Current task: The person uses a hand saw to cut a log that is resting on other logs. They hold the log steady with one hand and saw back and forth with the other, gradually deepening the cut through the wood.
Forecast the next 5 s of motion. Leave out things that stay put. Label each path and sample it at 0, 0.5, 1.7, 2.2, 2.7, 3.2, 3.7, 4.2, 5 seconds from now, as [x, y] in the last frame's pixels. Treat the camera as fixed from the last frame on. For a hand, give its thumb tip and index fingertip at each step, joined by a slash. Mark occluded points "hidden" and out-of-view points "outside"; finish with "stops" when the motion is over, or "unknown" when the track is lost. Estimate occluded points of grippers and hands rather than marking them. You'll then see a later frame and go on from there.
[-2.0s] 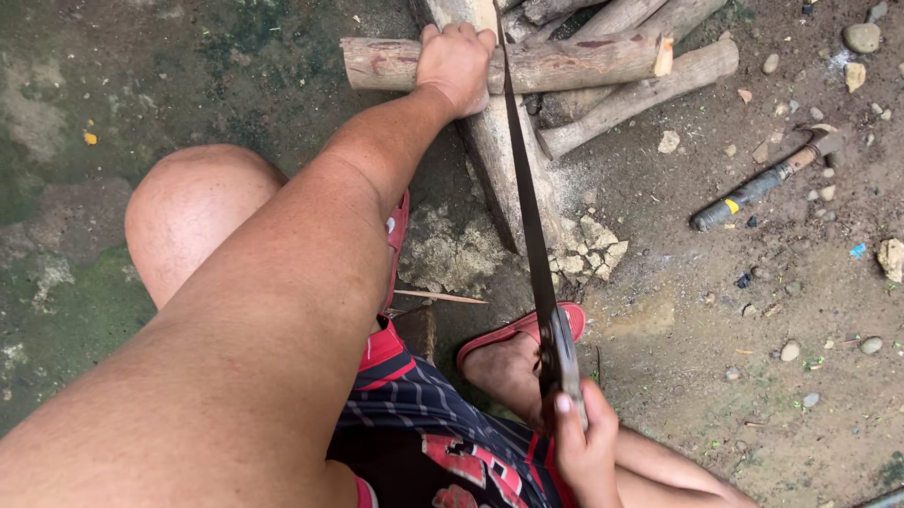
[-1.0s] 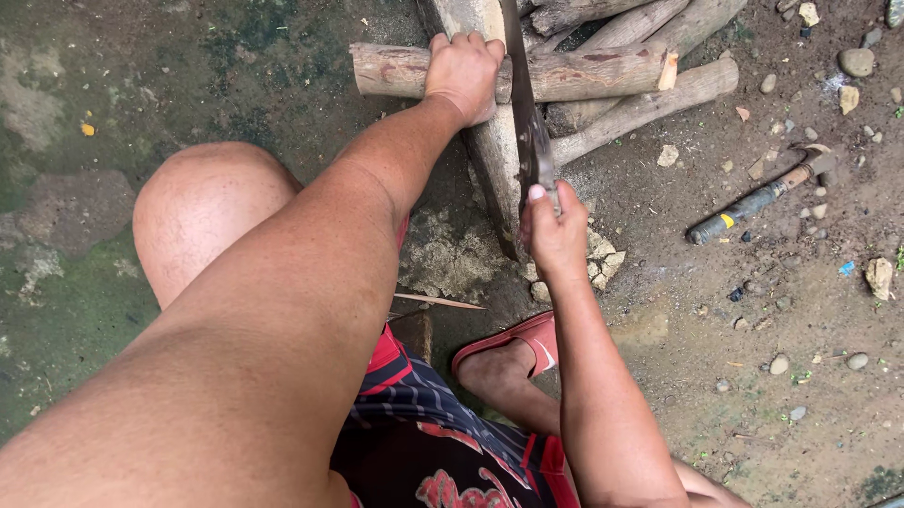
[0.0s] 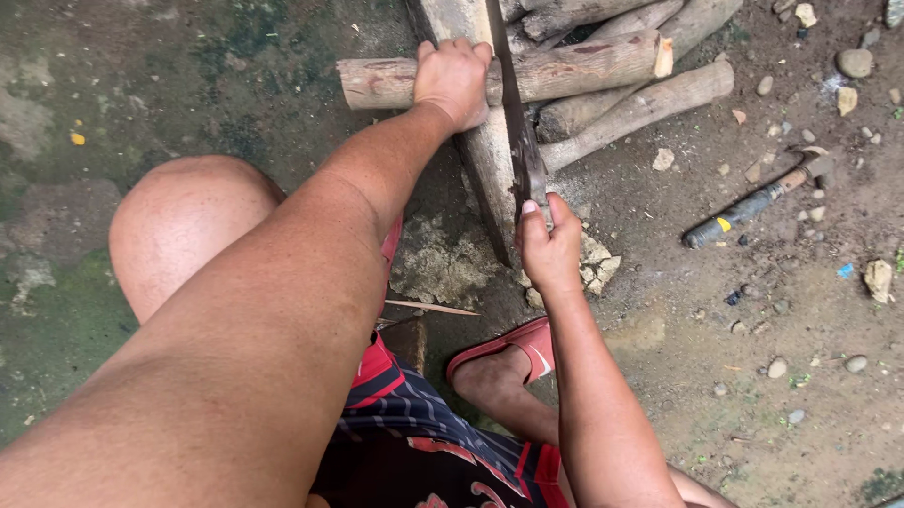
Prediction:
hand saw with dark blade: [513, 106] [537, 256] [532, 200] [534, 154] [525, 160] [519, 149] [519, 141] stops
left hand: [468, 96]/[470, 67] [473, 99]/[475, 63] [476, 102]/[479, 64] [479, 97]/[475, 60] [482, 85]/[490, 47] [474, 87]/[484, 42] [469, 81]/[475, 49] [471, 78]/[477, 46] [479, 87]/[485, 57]
right hand: [530, 205]/[530, 221] [563, 405]/[555, 408] [560, 327]/[555, 337] [546, 267]/[547, 275] [527, 271]/[534, 273] [520, 261]/[526, 266] [517, 258]/[518, 264] [534, 245]/[528, 263] [549, 241]/[544, 260]

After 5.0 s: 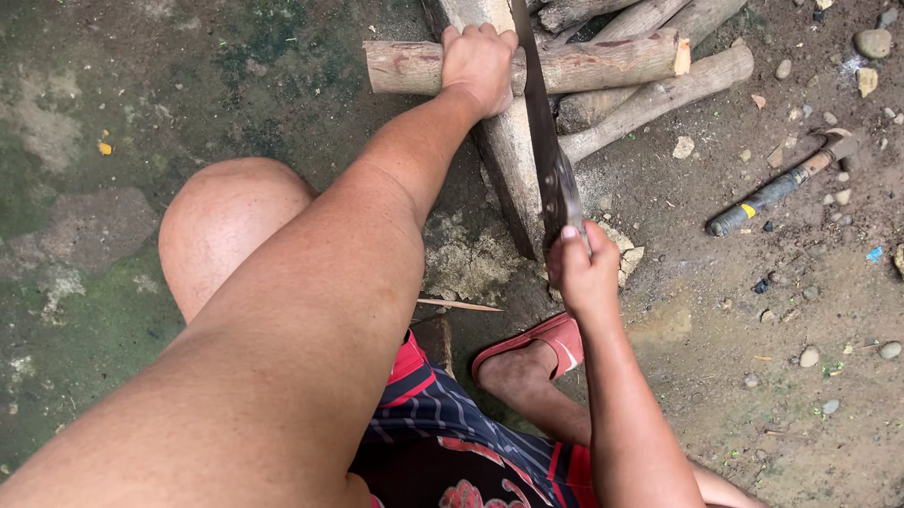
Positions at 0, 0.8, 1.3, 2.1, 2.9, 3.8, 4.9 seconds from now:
hand saw with dark blade: [542, 130] [553, 235] [536, 130] [543, 144] [561, 268] [541, 148] [565, 249]
log with pale splintered end: [530, 69] [523, 63] [522, 65] [530, 68] [525, 72] [509, 80] [525, 66]
left hand: [492, 81]/[497, 51] [489, 73]/[499, 40] [493, 74]/[498, 45] [494, 75]/[501, 44] [490, 81]/[498, 49] [493, 90]/[489, 85] [485, 70]/[493, 43]
right hand: [569, 233]/[564, 253] [584, 375]/[577, 390] [564, 237]/[558, 256] [574, 264]/[565, 286] [595, 439]/[582, 447] [551, 252]/[549, 261] [596, 400]/[588, 406]

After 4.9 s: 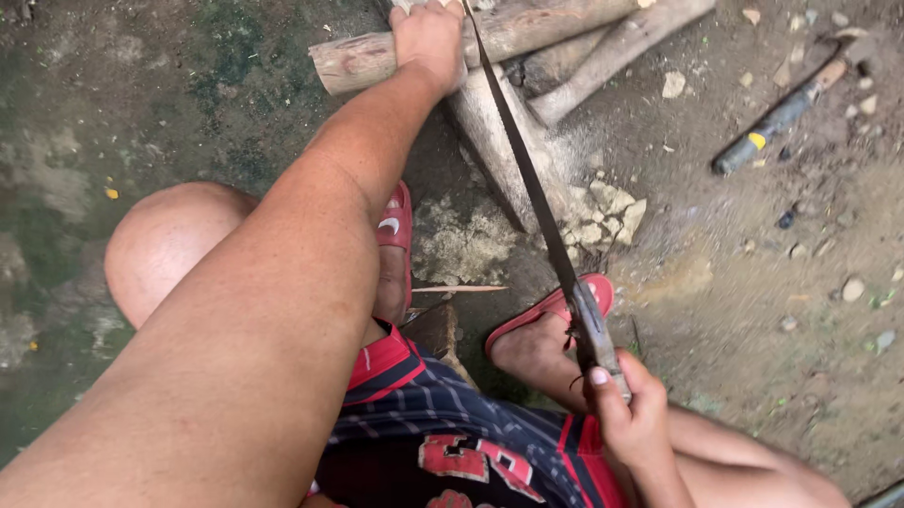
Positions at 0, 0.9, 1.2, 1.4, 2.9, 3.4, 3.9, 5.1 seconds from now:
hand saw with dark blade: [544, 219] [523, 185] [527, 210] [489, 84] [485, 86] [516, 207] [517, 199] [502, 158]
left hand: [442, 49]/[445, 20] [442, 62]/[442, 26] [443, 65]/[441, 31] [441, 61]/[439, 29] [435, 63]/[435, 30] [432, 61]/[432, 29] [428, 51]/[426, 1] [432, 49]/[431, 13]
right hand: [593, 371]/[589, 378] [563, 318]/[562, 333] [568, 344]/[563, 349] [528, 189]/[530, 211] [523, 205]/[526, 223] [568, 358]/[564, 363] [555, 342]/[553, 356] [543, 294]/[548, 309]

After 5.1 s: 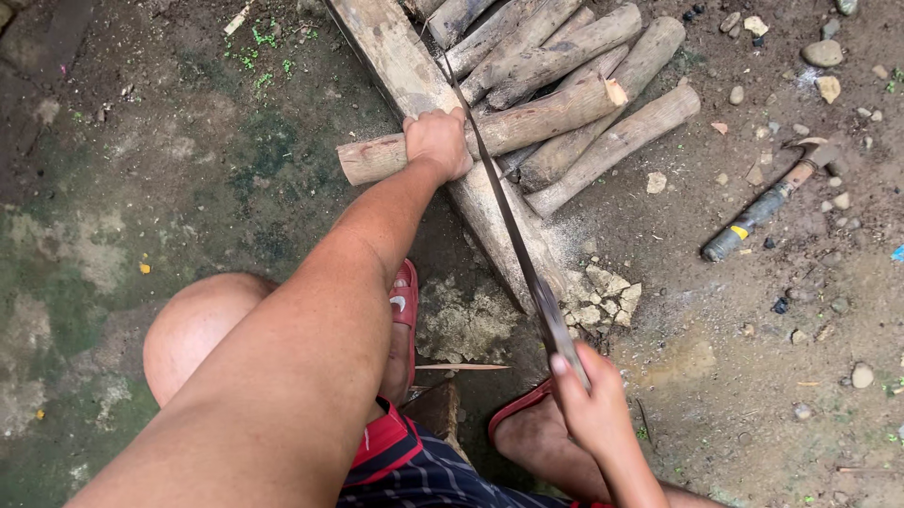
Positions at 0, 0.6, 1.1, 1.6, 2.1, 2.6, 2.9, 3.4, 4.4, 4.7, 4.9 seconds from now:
hand saw with dark blade: [516, 237] [504, 195] [496, 186] [498, 186] [500, 198] [503, 206] [507, 205] [528, 263] [503, 198] [513, 226] [533, 272]
log with pale splintered end: [486, 134] [489, 134] [486, 133] [493, 128] [498, 143] [504, 146] [507, 149] [502, 145] stops
left hand: [456, 150]/[455, 122] [457, 153]/[455, 127] [448, 158]/[447, 124] [454, 151]/[446, 124] [456, 161]/[454, 137] [463, 173]/[459, 137] [462, 168]/[461, 141] [467, 170]/[462, 138] [458, 166]/[455, 138] stops
right hand: [558, 364]/[565, 380] [550, 298]/[555, 320] [526, 284]/[533, 295] [522, 288]/[530, 294] [517, 299]/[515, 311] [526, 311]/[538, 321] [525, 307]/[536, 319] [562, 384]/[569, 390] [525, 294]/[533, 304] [543, 326]/[548, 338] [576, 415]/[573, 427]

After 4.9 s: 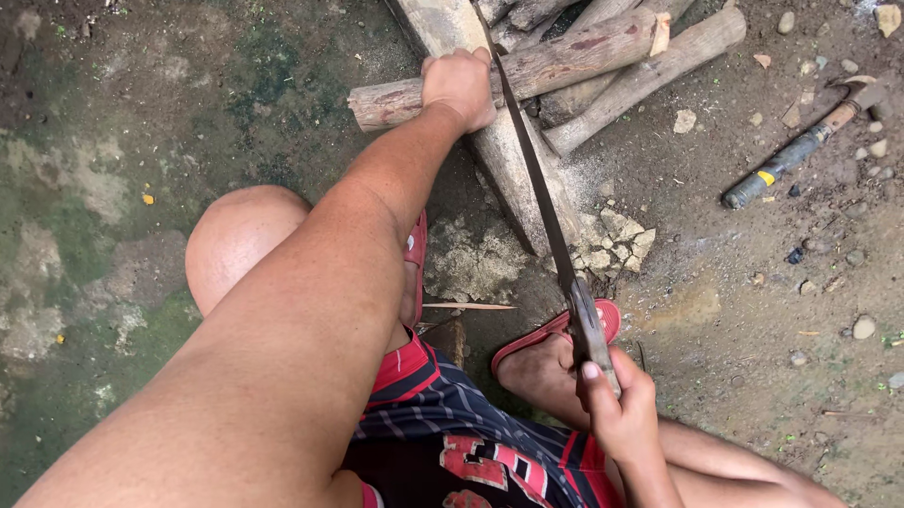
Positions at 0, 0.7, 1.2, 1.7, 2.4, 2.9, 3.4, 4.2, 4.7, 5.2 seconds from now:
hand saw with dark blade: [549, 219] [528, 148] [535, 174] [552, 216] [529, 151] [532, 168] [544, 206] [543, 166] [550, 162] [542, 163]
left hand: [475, 106]/[466, 70] [475, 105]/[473, 68] [467, 102]/[468, 63] [484, 101]/[480, 61] [482, 90]/[478, 45] [474, 92]/[472, 50] [484, 87]/[482, 47] unknown
right hand: [587, 364]/[582, 374] [563, 259]/[566, 276] [569, 287]/[570, 303] [594, 345]/[589, 359] [559, 255]/[558, 273] [560, 273]/[557, 285] [590, 346]/[586, 360] [565, 262]/[574, 271] [565, 260]/[574, 269] [563, 274]/[571, 285]

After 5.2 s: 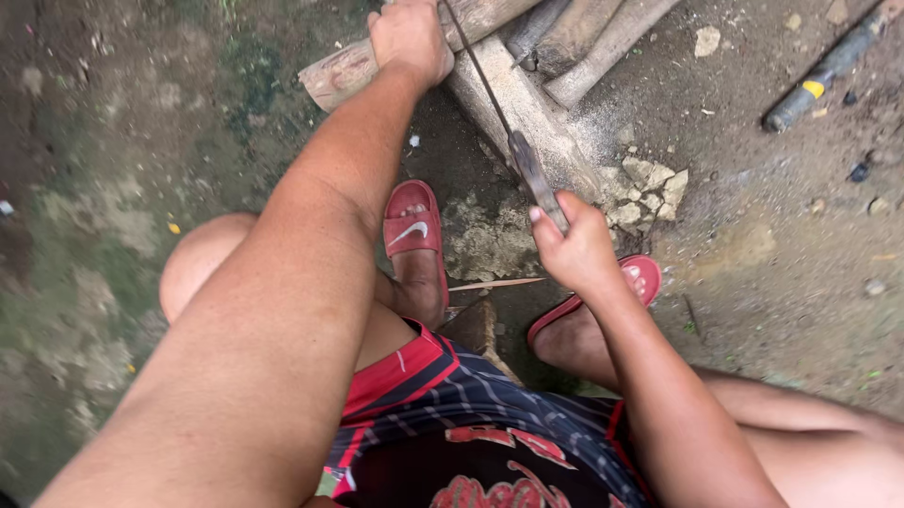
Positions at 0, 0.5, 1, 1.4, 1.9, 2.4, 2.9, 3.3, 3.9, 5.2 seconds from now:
hand saw with dark blade: [497, 107] [484, 91] [480, 76] [511, 134] [491, 99] [548, 187] [534, 185] [536, 199] [494, 107] [484, 34]
log with pale splintered end: [466, 20] [466, 9] [468, 1] outside [466, 6] [477, 3] [464, 6] [469, 26] [473, 15] [478, 8]
right hand: [542, 224]/[555, 234] [545, 211]/[556, 222] [526, 187]/[538, 192] [560, 254]/[571, 264] [546, 218]/[558, 233] [603, 320]/[608, 325] [600, 320]/[611, 329] [595, 344]/[598, 348] [538, 222]/[544, 223] [539, 142]/[544, 157]

